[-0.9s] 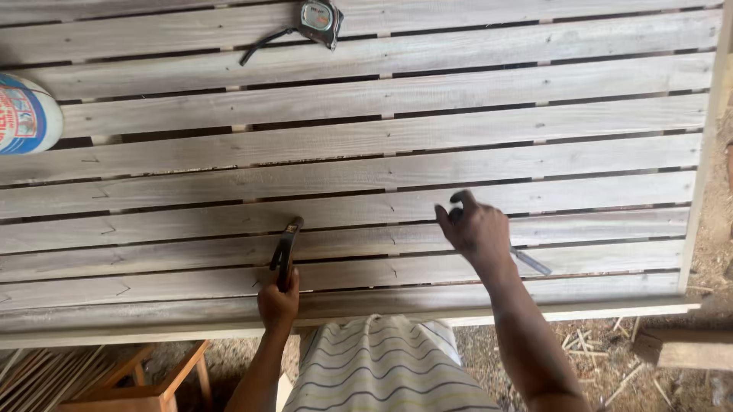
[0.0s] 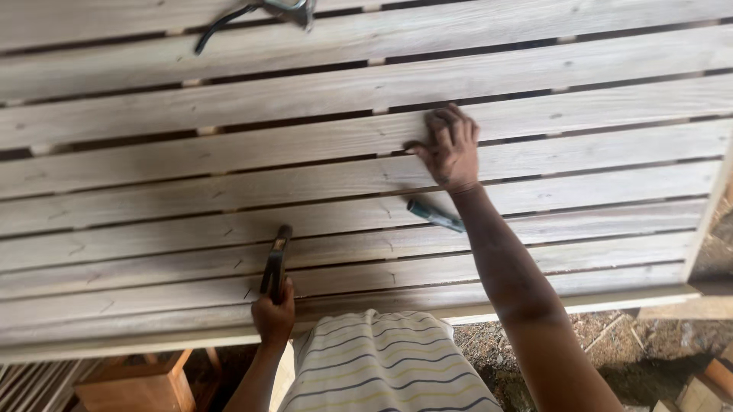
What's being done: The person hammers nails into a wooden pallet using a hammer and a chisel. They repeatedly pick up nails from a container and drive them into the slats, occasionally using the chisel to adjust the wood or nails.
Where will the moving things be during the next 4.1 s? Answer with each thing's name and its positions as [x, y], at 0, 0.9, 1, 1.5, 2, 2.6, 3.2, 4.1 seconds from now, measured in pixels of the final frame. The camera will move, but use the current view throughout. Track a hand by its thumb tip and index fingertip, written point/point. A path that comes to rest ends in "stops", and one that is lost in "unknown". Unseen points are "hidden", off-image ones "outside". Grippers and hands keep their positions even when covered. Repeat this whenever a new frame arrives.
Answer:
claw hammer with wooden handle: [276, 265] [308, 186] [309, 181] [326, 173] [354, 165] [353, 146] [352, 159] [299, 207]
chisel with dark green handle: [444, 219] [444, 219] [444, 219] [444, 219] [444, 219] [444, 219] [444, 219] [466, 188]
left hand: [291, 280]/[285, 298] [304, 201]/[279, 179] [303, 198]/[280, 172] [330, 202]/[322, 204] [356, 201]/[346, 198] [357, 190]/[344, 198] [345, 191]/[333, 194] [300, 228]/[293, 234]
right hand: [407, 150]/[428, 117] [396, 144]/[434, 92] [395, 142]/[435, 87] [395, 141]/[435, 87] [396, 139]/[433, 87] [394, 137]/[430, 83] [393, 136]/[428, 88] [472, 143]/[502, 141]

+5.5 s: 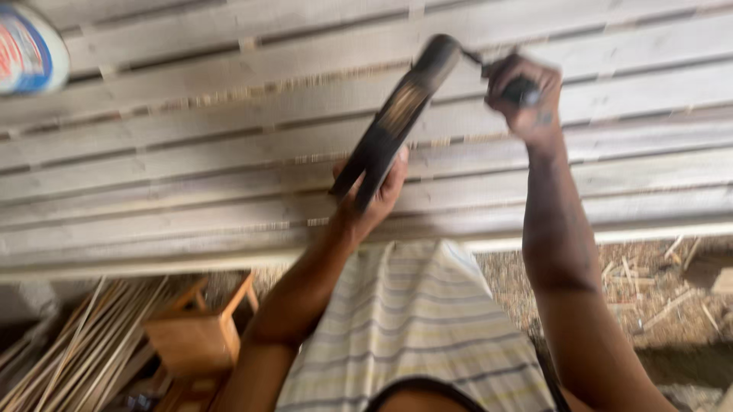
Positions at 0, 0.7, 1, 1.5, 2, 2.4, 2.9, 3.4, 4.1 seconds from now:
claw hammer with wooden handle: [393, 126] [384, 99] [413, 108] [361, 132] [357, 143] [404, 170] [397, 156] [411, 162] [369, 174]
chisel with dark green handle: [506, 82] [563, 84] [518, 119] [514, 125] [498, 124] [499, 120] [500, 118] [536, 122] [503, 172]
left hand: [402, 152]/[393, 153] [390, 147]/[382, 146] [406, 143]/[391, 142] [363, 159]/[349, 164] [361, 172]/[352, 180] [392, 194]/[383, 190] [400, 184]/[386, 183] [399, 190]/[387, 190] [362, 199]/[352, 202]
right hand: [484, 94]/[494, 89] [554, 90]/[573, 82] [518, 123]/[527, 112] [506, 121]/[515, 114] [481, 134]/[486, 131] [476, 135]/[483, 131] [484, 127]/[483, 126] [522, 117]/[522, 111] [493, 162]/[496, 163]

